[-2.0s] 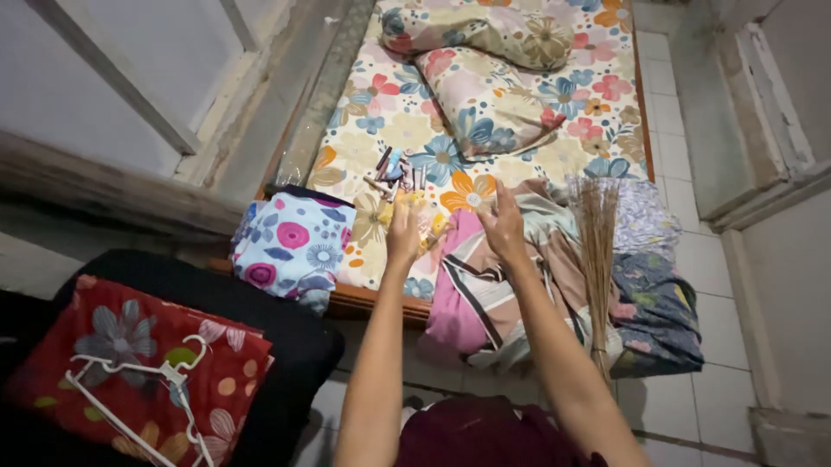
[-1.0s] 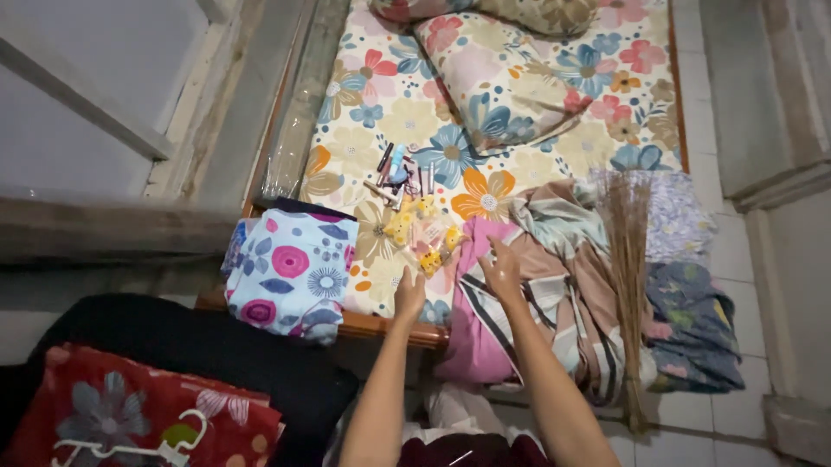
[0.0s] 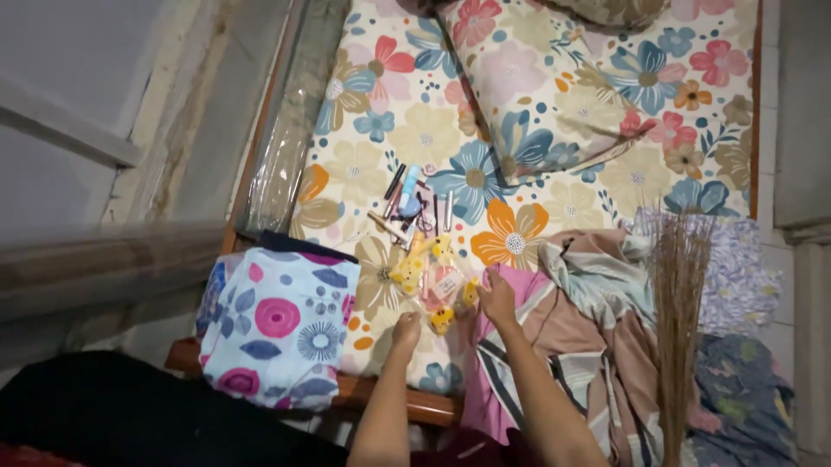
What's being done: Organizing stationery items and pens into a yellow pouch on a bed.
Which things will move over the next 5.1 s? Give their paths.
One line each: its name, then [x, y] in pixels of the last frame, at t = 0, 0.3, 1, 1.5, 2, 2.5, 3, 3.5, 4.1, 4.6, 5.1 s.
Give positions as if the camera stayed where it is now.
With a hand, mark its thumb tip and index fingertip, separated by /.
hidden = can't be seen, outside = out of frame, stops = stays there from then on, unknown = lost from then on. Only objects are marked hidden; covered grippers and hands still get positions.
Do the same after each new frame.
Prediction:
clear pouch with yellow trim and cartoon prints: [432, 282] [432, 282] [445, 283] [445, 276] [444, 286] [444, 284] [459, 277] [475, 280] [433, 275] [418, 252] [408, 216]
left hand: [421, 303]/[418, 307] [426, 298]/[419, 298] [428, 268]/[424, 269] [430, 277]/[426, 277] [416, 281]/[415, 281] [411, 272]/[426, 277] [445, 265]/[470, 267] [423, 228]/[452, 265] [420, 245]/[416, 251] [391, 224]/[393, 208] [394, 224]/[399, 196]
right hand: [475, 283]/[488, 264] [480, 281]/[493, 260] [481, 277]/[495, 268] [476, 265]/[493, 251] [481, 277]/[490, 274] [489, 265]/[493, 267] [485, 243]/[489, 259] [487, 252]/[489, 243] [453, 306]/[462, 298] [460, 272]/[466, 265] [428, 223]/[424, 197]

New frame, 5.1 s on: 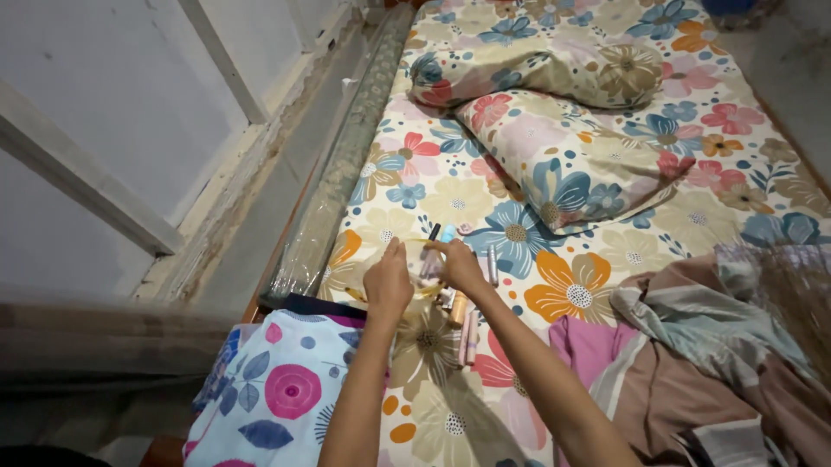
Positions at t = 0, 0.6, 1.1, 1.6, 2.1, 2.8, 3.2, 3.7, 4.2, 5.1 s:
clear pouch with yellow trim and cartoon prints: [413, 270] [390, 278] [390, 280] [391, 280] [387, 286] [386, 289] [392, 296] [393, 296] [394, 304] [400, 306]
peach-orange cosmetic tube: [458, 307] hidden hidden [473, 275] [428, 280] hidden hidden hidden [405, 307] [411, 312]
pale pink cosmetic tube: [473, 337] [473, 337] [473, 337] [473, 337] [473, 337] [473, 337] [473, 337] [473, 337] [473, 337] [454, 353]
left hand: [398, 273]/[400, 244] [393, 288]/[383, 252] [398, 295]/[388, 256] [405, 294]/[394, 256] [401, 299]/[403, 265] [392, 323]/[397, 281] [390, 330]/[392, 290] [397, 329]/[396, 290] [398, 319]/[395, 278] [399, 318]/[394, 280]
right hand: [433, 275]/[426, 248] [449, 303]/[450, 292] [438, 310]/[439, 298] [482, 273]/[474, 265] [446, 272]/[431, 266] [389, 313]/[392, 308] [378, 315]/[379, 308] [387, 319]/[381, 312] [449, 298]/[441, 294] [483, 335]/[474, 332]

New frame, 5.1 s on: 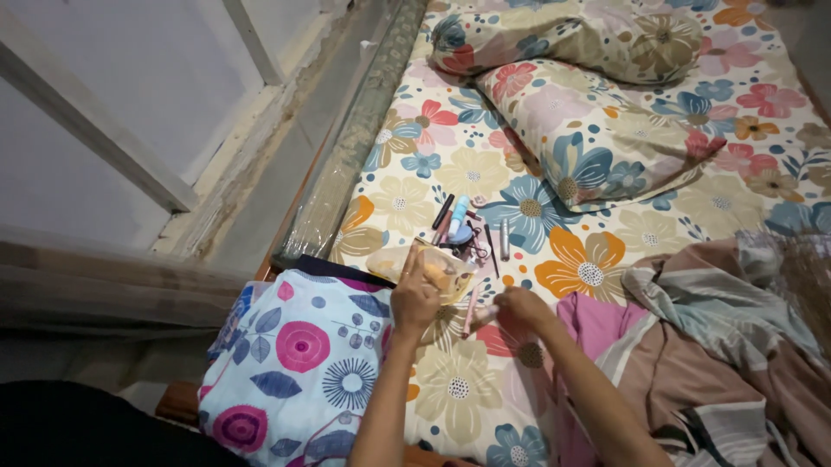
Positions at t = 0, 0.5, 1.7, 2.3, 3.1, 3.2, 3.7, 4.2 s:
pale pink cosmetic tube: [484, 318] [463, 277] [462, 257] [466, 255] [469, 253] [470, 253] [453, 257] [446, 250]
right hand: [501, 307]/[492, 304] [488, 290]/[492, 294] [456, 276]/[454, 267] [423, 293]/[421, 285] [431, 300]/[425, 292] [458, 293]/[450, 284] [483, 310]/[467, 298] [504, 308]/[499, 301]

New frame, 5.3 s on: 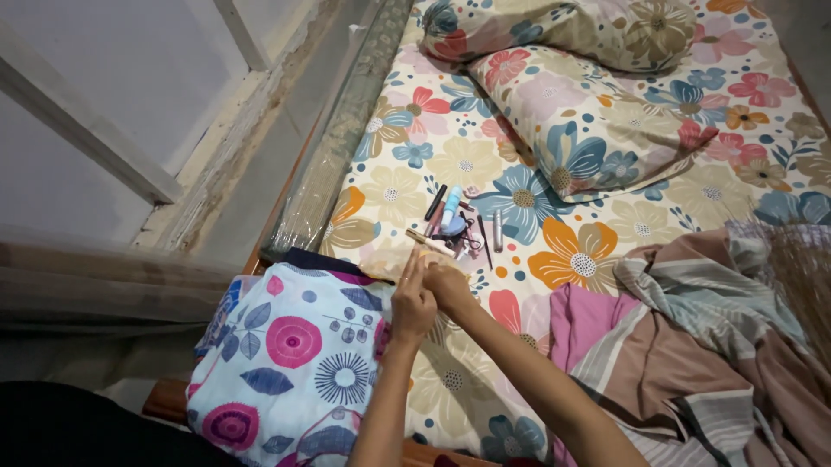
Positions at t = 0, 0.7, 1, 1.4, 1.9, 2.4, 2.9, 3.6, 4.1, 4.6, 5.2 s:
clear pouch with yellow trim and cartoon prints: [409, 267] [421, 274] [427, 274] [428, 275] [424, 272] [424, 271] [412, 265] [413, 260] [430, 272] stops
slim pink pen: hidden [420, 271] [425, 271] [428, 269] hidden hidden hidden hidden [421, 265] [418, 257] [412, 256]
silver cosmetic tube: [497, 231] [497, 231] [509, 219] [519, 223] [498, 283] [512, 264] hidden hidden hidden hidden hidden
rose-brown cosmetic pen: [435, 219] [435, 219] [435, 219] [435, 219] [435, 219] [435, 219] [435, 219] [435, 219] [435, 219] [435, 219] [442, 197]
right hand: [422, 285]/[423, 277] [493, 229]/[496, 232] [507, 243]/[496, 232] [512, 260]/[511, 254] [506, 278]/[509, 277] [520, 276]/[521, 270] [435, 284]/[437, 267] [425, 274]/[428, 263] [480, 227]/[478, 221] [444, 227]/[443, 222] [449, 236]/[450, 230]

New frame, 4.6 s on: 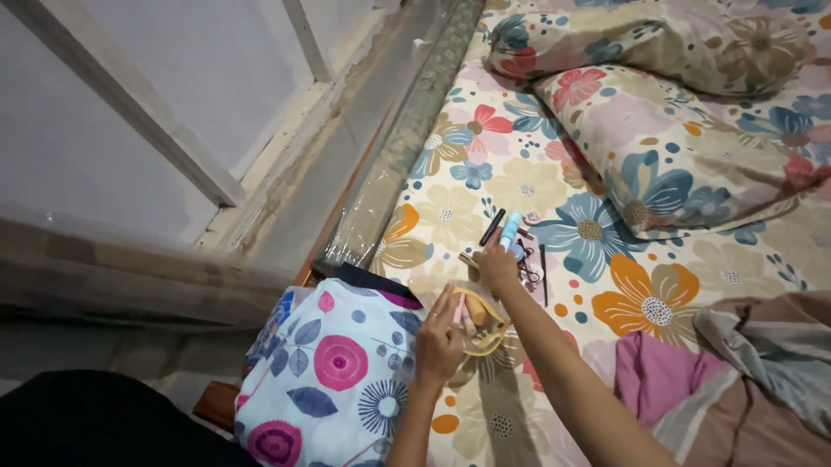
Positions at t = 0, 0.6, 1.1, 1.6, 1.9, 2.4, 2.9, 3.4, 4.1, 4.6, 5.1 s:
clear pouch with yellow trim and cartoon prints: [467, 317] [467, 318] [461, 316] [455, 315] [444, 304] [444, 303] [448, 312] [453, 316] [451, 325] [453, 324] [446, 312]
peach-orange cosmetic tube: [475, 310] [472, 309] [470, 318] hidden hidden hidden [464, 321] stops
rose-brown cosmetic pen: [493, 239] [486, 243] [510, 269] outside hidden hidden hidden hidden hidden hidden hidden
white pen with gold cap: [470, 262] [470, 262] [470, 262] [470, 262] [470, 262] [470, 262] [470, 262] [472, 282] [522, 277] [555, 329] [498, 354]
left hand: [448, 326]/[457, 290] [448, 322]/[455, 289] [456, 323]/[460, 287] [460, 320]/[463, 287] [458, 324]/[466, 292] [461, 332]/[476, 305] [442, 323]/[446, 285] [428, 320]/[430, 282] [435, 315]/[433, 283] [444, 316]/[444, 286] [449, 321]/[455, 284]
right hand: [480, 262]/[478, 257] [483, 272]/[485, 265] [525, 255]/[526, 247] [504, 359]/[490, 336] [464, 333]/[460, 320] [453, 325]/[458, 318] [483, 311]/[480, 306] [484, 299]/[492, 284] [542, 300]/[534, 296] [516, 332]/[518, 330] [481, 339]/[478, 335]

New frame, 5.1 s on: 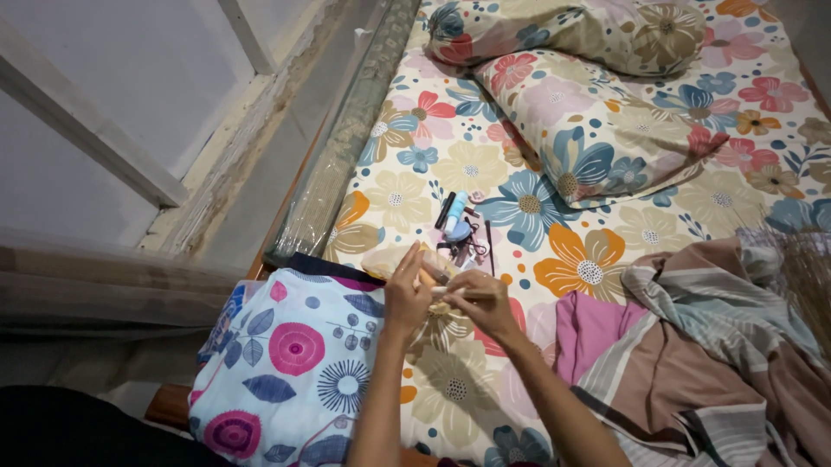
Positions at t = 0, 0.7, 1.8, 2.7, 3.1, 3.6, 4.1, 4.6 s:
thick black pen: [445, 210] [445, 210] [445, 210] [445, 210] [445, 210] [432, 183] [445, 191] [432, 271]
left hand: [417, 280]/[420, 246] [419, 280]/[424, 250] [424, 293]/[434, 259] [394, 275]/[392, 243] [391, 280]/[392, 244] [391, 278]/[396, 243] [405, 276]/[403, 241] [415, 277]/[411, 247]
right hand: [448, 295]/[445, 293] [426, 285]/[426, 276] [424, 293]/[423, 279] [464, 227]/[460, 220] [441, 223]/[433, 210] [440, 219]/[443, 219] [497, 214]/[499, 210] [488, 281]/[492, 271]

